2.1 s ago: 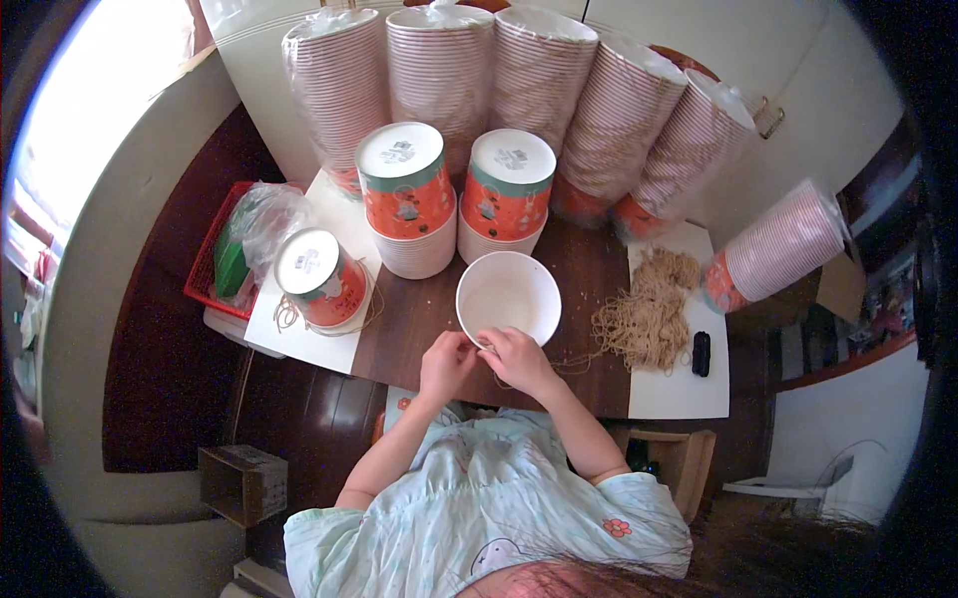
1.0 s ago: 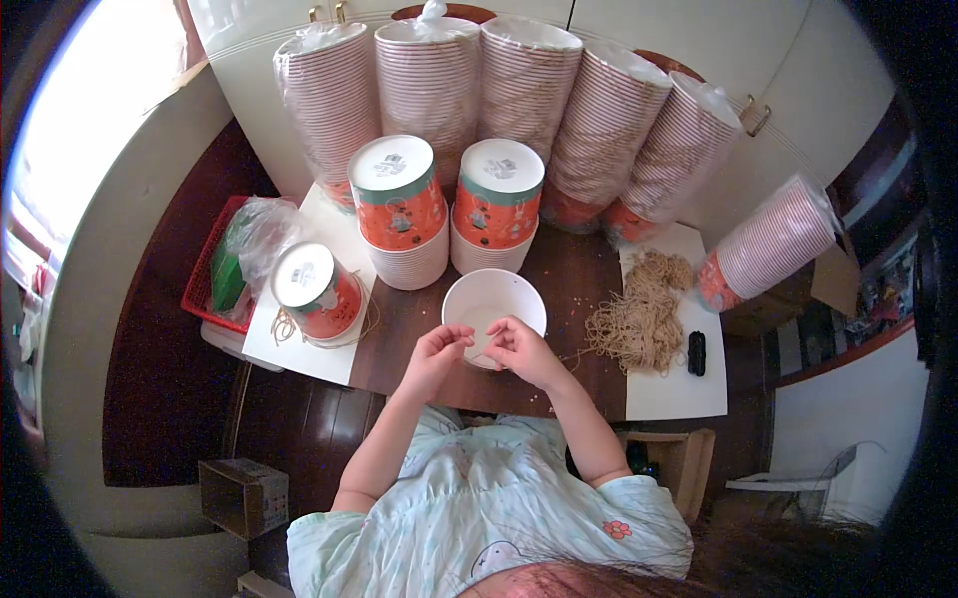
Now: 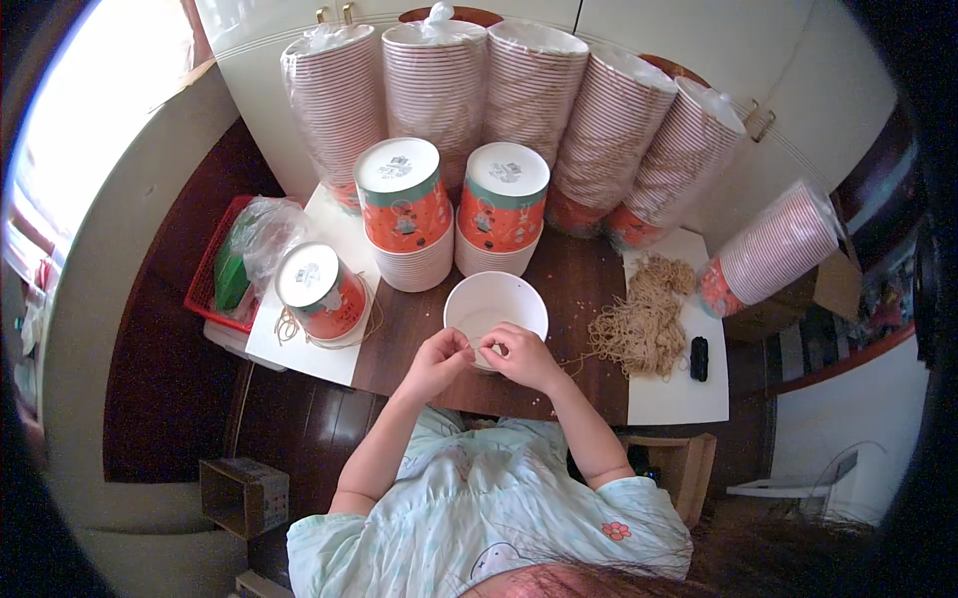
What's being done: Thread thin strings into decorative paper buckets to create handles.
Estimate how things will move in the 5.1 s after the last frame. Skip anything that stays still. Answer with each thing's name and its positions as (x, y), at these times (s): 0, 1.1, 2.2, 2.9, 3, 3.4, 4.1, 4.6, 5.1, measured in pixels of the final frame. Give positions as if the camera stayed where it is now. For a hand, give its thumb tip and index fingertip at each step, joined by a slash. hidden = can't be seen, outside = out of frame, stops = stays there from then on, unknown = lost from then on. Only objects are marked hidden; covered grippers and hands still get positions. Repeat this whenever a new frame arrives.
thin tan twine string: (509, 368) (545, 367) stops
left hand: (473, 354)/(470, 353) (458, 362)/(450, 354) (463, 358)/(463, 355) (461, 357)/(462, 364) (459, 356)/(460, 363) (459, 357)/(463, 361) (464, 360)/(465, 362) stops

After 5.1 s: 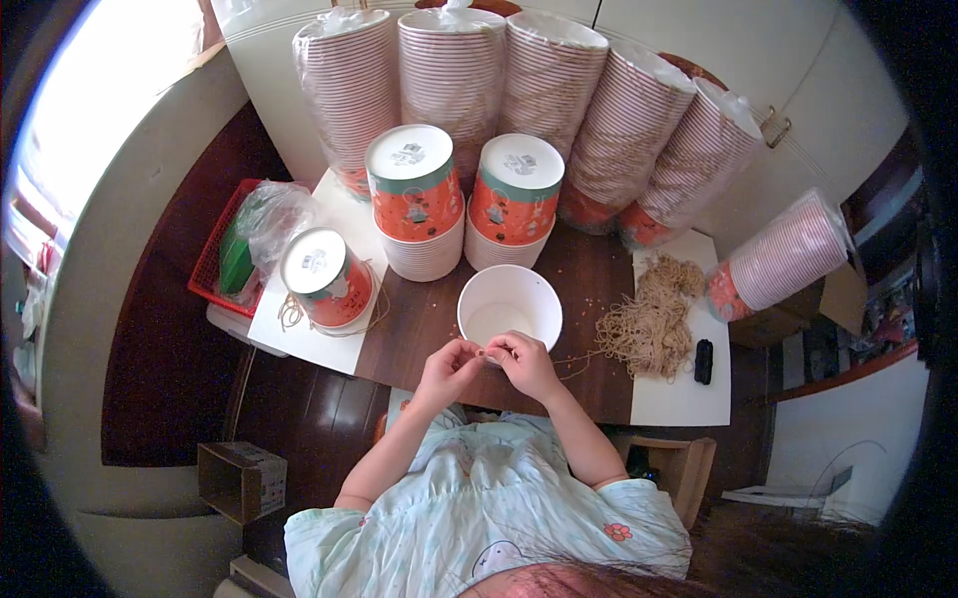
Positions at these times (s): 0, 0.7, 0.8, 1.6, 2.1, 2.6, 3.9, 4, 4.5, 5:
thin tan twine string: (557, 363) (556, 363) (556, 363) (557, 363) (557, 364) (559, 365) (515, 330) (517, 332) (559, 348) (591, 361)
left hand: (479, 359)/(478, 354) (469, 353)/(470, 348) (470, 355)/(470, 351) (476, 352)/(476, 351) (479, 354)/(475, 349) (479, 357)/(474, 352) (463, 359)/(462, 354) (464, 361)/(462, 355) (459, 350)/(458, 350) (462, 351)/(465, 355)
right hand: (488, 351)/(492, 347) (487, 352)/(490, 347) (488, 351)/(491, 346) (488, 352)/(493, 348) (493, 347)/(497, 346) (487, 343)/(490, 330) (516, 324)/(527, 312) (518, 324)/(529, 312) (580, 341)/(583, 335) (691, 371)/(678, 358)

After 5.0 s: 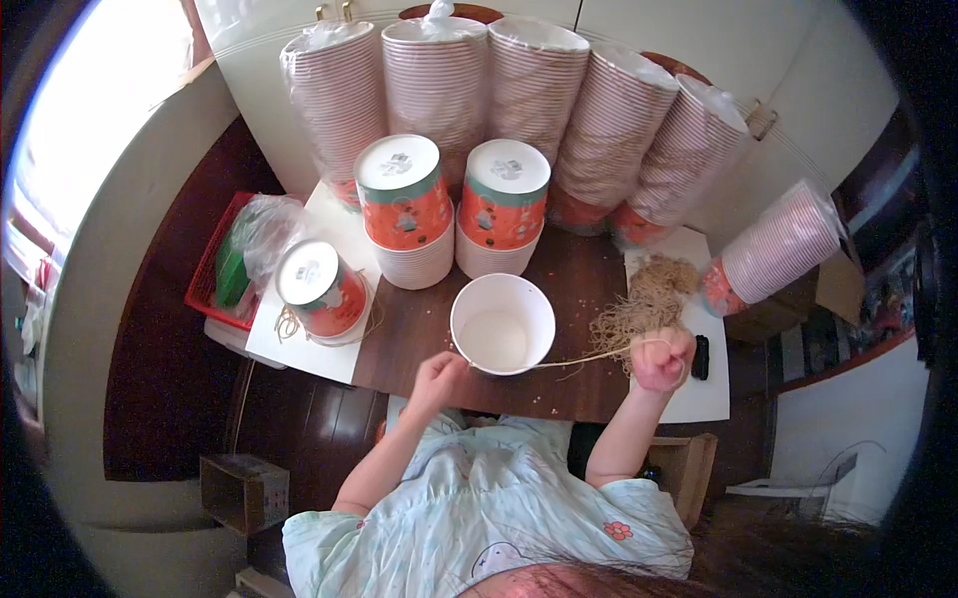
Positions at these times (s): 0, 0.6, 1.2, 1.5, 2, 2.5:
paper bucket with white interior: (503, 323) (500, 329) (524, 361) stops
thin tan twine string: (581, 360) (560, 357) (560, 381) stops
left hand: (456, 356)/(459, 360) (513, 289)/(511, 278) (476, 353)/(467, 348) (473, 357)/(465, 351) stops
right hand: (682, 366)/(668, 354) (562, 320)/(552, 328) (493, 347)/(496, 344) (490, 351)/(491, 348) stops

